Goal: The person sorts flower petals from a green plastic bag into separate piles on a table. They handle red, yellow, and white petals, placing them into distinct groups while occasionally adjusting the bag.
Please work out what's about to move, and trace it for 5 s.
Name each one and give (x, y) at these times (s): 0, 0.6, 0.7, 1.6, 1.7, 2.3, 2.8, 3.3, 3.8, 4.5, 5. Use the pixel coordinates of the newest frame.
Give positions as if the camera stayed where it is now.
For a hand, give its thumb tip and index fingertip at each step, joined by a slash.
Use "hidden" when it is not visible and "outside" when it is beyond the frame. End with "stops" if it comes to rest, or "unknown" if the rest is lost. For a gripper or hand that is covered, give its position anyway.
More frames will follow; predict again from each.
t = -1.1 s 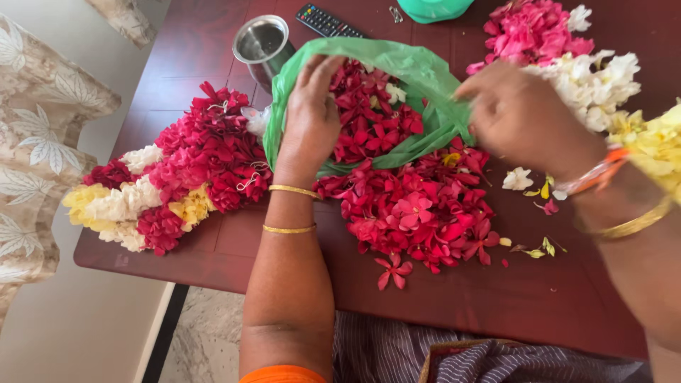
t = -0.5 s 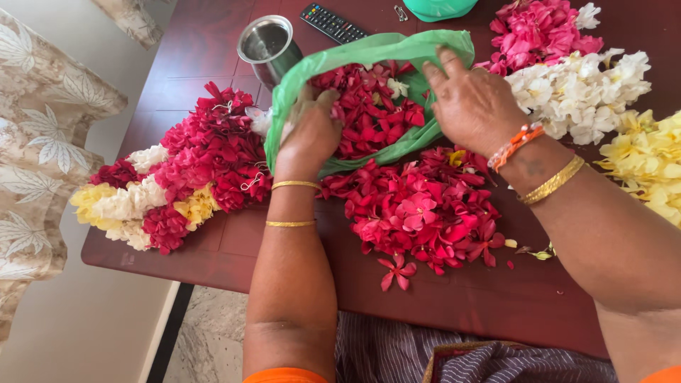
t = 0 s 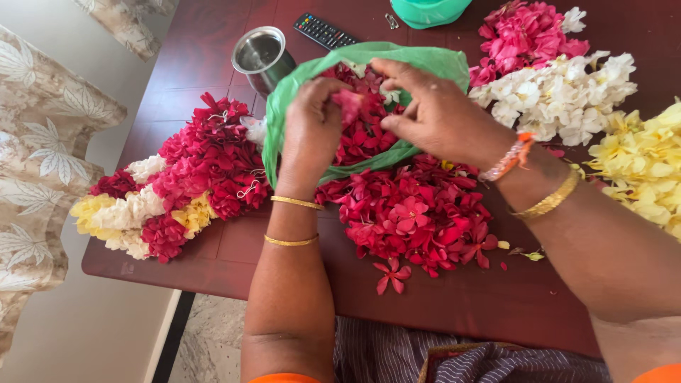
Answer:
green plastic bag: (367, 102) (359, 106) (359, 110) (356, 110) (357, 108) (362, 106) (359, 110) (355, 109) (363, 109) (361, 107) (353, 111)
pink flower: (347, 105) (493, 22) (512, 33) hidden hidden hidden hidden hidden hidden hidden hidden
pink flower: hidden hidden hidden hidden hidden hidden hidden hidden (405, 125) (400, 110) (396, 98)
left hand: (334, 105)/(343, 89) (303, 105)/(311, 89) (307, 111)/(313, 104) (306, 134)/(308, 128) (302, 130)/(304, 129) (325, 144)/(312, 131) (301, 126)/(306, 117) (298, 111)/(312, 99) (324, 107)/(332, 82) (321, 94)/(327, 86) (314, 106)/(321, 95)
right hand: (389, 123)/(380, 65) (500, 29)/(506, 21) (505, 39)/(512, 24) (354, 155)/(345, 138) (370, 143)/(360, 136) (406, 97)/(399, 89) (380, 117)/(371, 107) (382, 112)/(372, 102) (395, 109)/(383, 96) (359, 138)/(363, 124) (393, 85)/(392, 86)

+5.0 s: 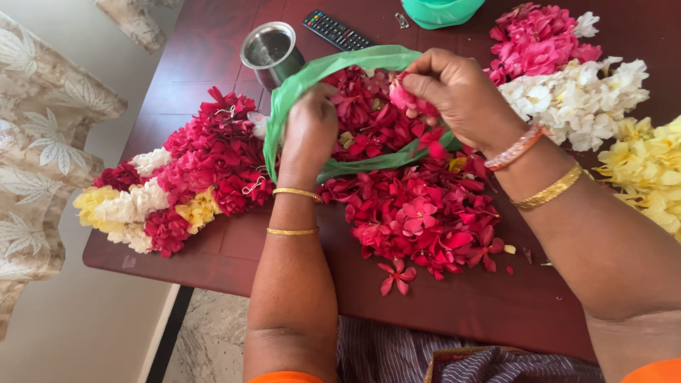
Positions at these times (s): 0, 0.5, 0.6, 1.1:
green plastic bag: (364, 109) (380, 111) (377, 106) (377, 104)
pink flower: (410, 96) (542, 11) (535, 13) hidden
left hand: (325, 102)/(332, 91) (359, 124)/(374, 99) (345, 113)/(356, 83) (342, 111)/(338, 105)
right hand: (407, 82)/(406, 83) (514, 13)/(531, 6) (520, 16)/(524, 10) (426, 107)/(425, 83)

